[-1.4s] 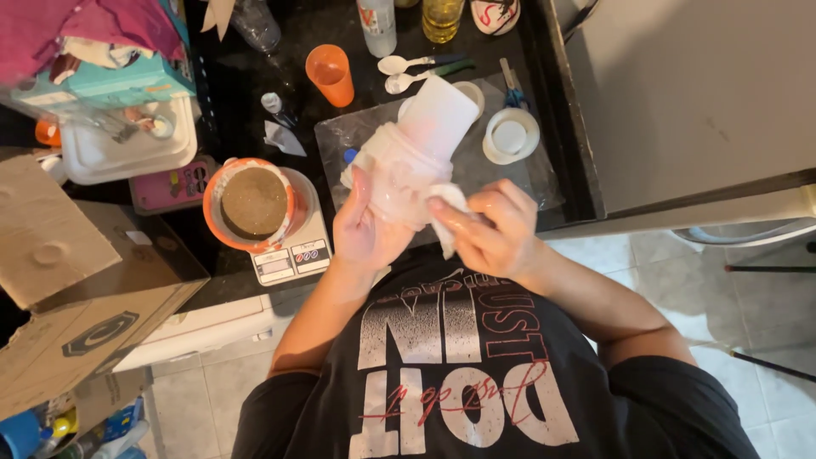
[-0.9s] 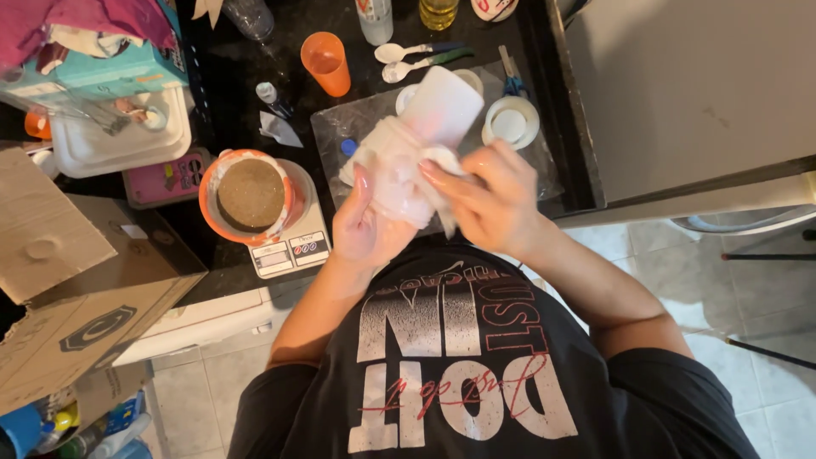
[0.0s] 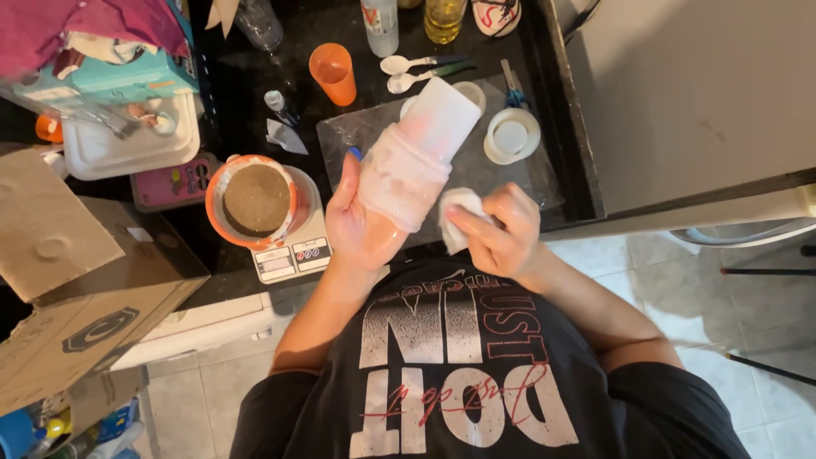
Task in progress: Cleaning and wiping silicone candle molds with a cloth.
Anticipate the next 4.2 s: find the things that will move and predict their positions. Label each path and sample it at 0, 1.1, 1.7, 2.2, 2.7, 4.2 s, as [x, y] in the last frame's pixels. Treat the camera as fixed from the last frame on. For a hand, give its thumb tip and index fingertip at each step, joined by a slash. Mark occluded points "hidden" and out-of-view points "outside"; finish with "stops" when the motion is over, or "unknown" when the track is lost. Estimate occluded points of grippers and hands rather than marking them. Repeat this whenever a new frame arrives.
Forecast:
tall translucent white silicone mold: [417, 154] [419, 169] [401, 162] [383, 178] [428, 226] [402, 184]
white wiping cloth: [456, 215] [510, 115] [467, 216] [465, 205] [459, 175] [459, 175]
left hand: [343, 156]/[395, 132] [354, 168]/[412, 148] [337, 168]/[379, 147] [328, 187]/[365, 152] [397, 222]/[419, 202] [387, 176]/[374, 170]
right hand: [470, 220]/[441, 207] [492, 128]/[484, 124] [469, 188]/[463, 182] [491, 210]/[492, 186] [460, 222]/[441, 209] [470, 194]/[470, 168]

